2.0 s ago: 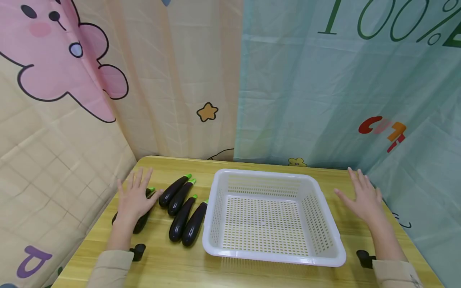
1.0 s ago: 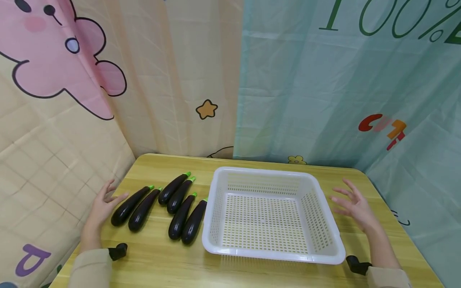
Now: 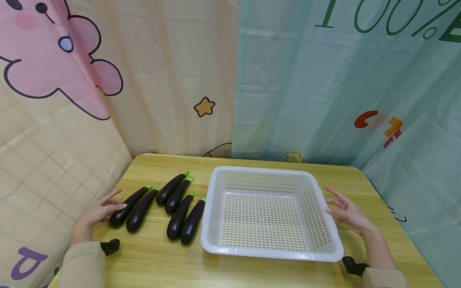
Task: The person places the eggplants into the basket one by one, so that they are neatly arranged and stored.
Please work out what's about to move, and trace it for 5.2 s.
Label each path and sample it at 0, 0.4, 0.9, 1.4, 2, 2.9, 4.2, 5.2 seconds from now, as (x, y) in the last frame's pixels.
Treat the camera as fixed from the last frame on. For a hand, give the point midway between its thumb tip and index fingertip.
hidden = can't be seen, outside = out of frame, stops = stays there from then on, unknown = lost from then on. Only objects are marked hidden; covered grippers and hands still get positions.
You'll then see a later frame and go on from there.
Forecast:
dark purple eggplant with green stem: (128, 206) (128, 206) (127, 207) (127, 197) (145, 183) (192, 176) (244, 197) (274, 208)
left hand: (119, 198) (119, 203) (122, 205) (122, 195) (139, 182) (185, 174) (241, 192) (271, 203)

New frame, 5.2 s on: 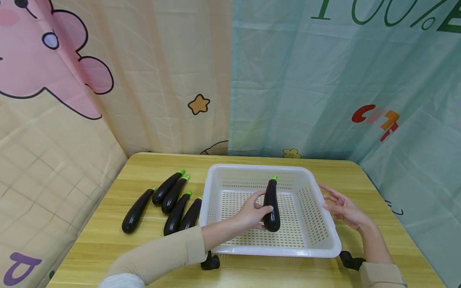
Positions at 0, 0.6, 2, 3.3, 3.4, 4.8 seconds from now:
dark purple eggplant with green stem: (272, 206) (287, 208) (295, 216) stops
left hand: (269, 200) (284, 203) (292, 211) (294, 215) (295, 215) (260, 183)

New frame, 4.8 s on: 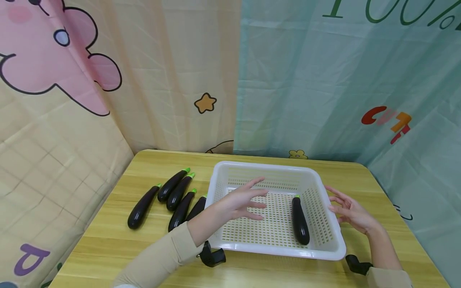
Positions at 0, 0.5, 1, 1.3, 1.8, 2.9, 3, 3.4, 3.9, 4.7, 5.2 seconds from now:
dark purple eggplant with green stem: (143, 207) (143, 207) (143, 207) (143, 207) (143, 207) (143, 207) (143, 207) (143, 207) (144, 208) (146, 205) (157, 191)
left hand: (265, 184) (231, 170) (204, 162) (187, 164) (170, 175) (141, 189) (141, 191) (141, 196) (143, 201) (143, 197) (154, 182)

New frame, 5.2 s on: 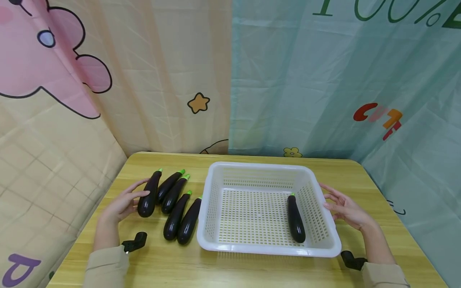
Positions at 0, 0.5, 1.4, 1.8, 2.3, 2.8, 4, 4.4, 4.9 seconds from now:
dark purple eggplant with green stem: (149, 194) (168, 184) (214, 172) (233, 171) (256, 174) (274, 184) (279, 210) (280, 213) (284, 214)
left hand: (147, 185) (165, 174) (212, 163) (232, 162) (257, 166) (276, 177) (280, 202) (282, 205) (282, 205)

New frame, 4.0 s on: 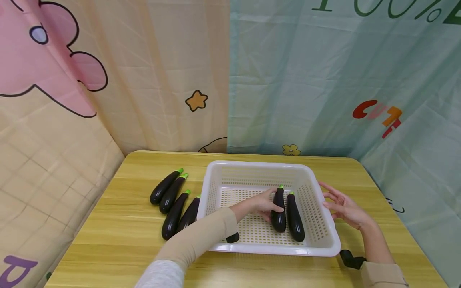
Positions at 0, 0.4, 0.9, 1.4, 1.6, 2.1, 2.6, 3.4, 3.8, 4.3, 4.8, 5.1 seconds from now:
left hand: (280, 201) (281, 204) (281, 205) (276, 191) (271, 181) (252, 160) (222, 145) (168, 150) (156, 164) (154, 177) (160, 179) (160, 182)

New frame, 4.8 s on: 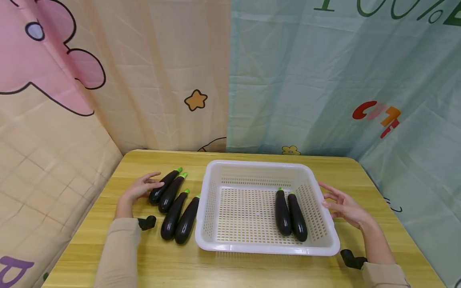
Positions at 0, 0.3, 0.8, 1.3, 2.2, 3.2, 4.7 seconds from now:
dark purple eggplant with green stem: (164, 186) (164, 186) (162, 187) (159, 184) (170, 164) (212, 157) (262, 187)
left hand: (159, 178) (160, 181) (161, 182) (155, 179) (166, 158) (207, 150) (261, 179)

